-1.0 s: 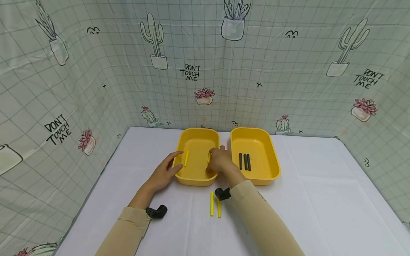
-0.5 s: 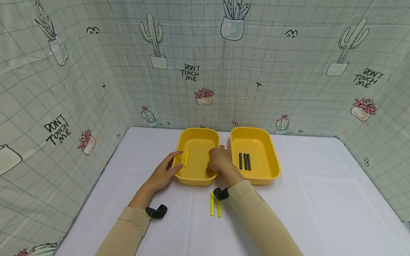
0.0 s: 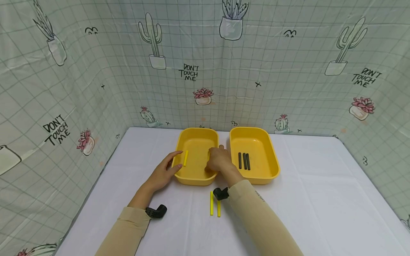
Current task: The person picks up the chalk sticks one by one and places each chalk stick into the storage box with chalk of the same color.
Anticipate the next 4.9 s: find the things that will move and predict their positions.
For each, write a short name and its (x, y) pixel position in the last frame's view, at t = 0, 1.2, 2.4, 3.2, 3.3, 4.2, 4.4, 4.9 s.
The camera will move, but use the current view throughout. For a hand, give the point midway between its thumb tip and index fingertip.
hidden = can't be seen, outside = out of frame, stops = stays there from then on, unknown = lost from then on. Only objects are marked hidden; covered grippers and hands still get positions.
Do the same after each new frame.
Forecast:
yellow chalk stick: (219, 208) (219, 208) (219, 208) (219, 204) (219, 204) (219, 203) (219, 201) (218, 192)
right hand: (209, 159) (209, 157) (220, 188) (220, 203) (220, 203) (219, 203) (220, 201) (219, 191)

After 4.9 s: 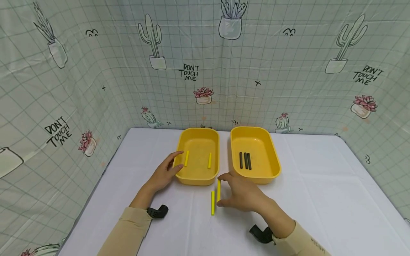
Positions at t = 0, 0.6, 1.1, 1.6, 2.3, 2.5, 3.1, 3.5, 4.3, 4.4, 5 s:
yellow chalk stick: (219, 191) (216, 181) (212, 170) (207, 163) (205, 160) stops
right hand: (220, 191) (216, 181) (212, 168) (208, 161) (206, 158) stops

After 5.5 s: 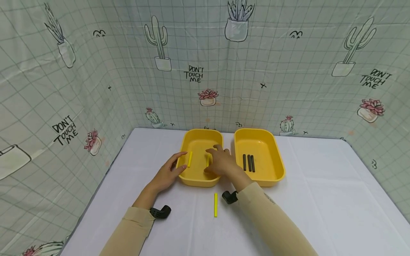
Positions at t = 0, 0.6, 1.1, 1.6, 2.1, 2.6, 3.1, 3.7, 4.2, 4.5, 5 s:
right hand: (207, 160) (209, 161) (211, 165) (214, 171) (217, 181) (219, 188) (219, 196) (217, 203) stops

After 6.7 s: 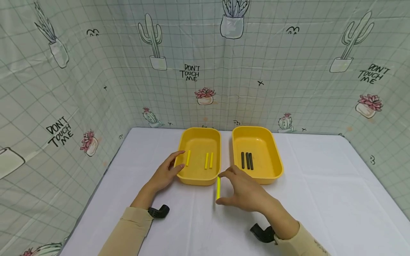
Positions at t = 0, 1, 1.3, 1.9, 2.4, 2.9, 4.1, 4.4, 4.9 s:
yellow chalk stick: (218, 189) (208, 171) (205, 168) (201, 163) (200, 161) stops
right hand: (219, 188) (209, 171) (207, 168) (202, 163) (201, 161) stops

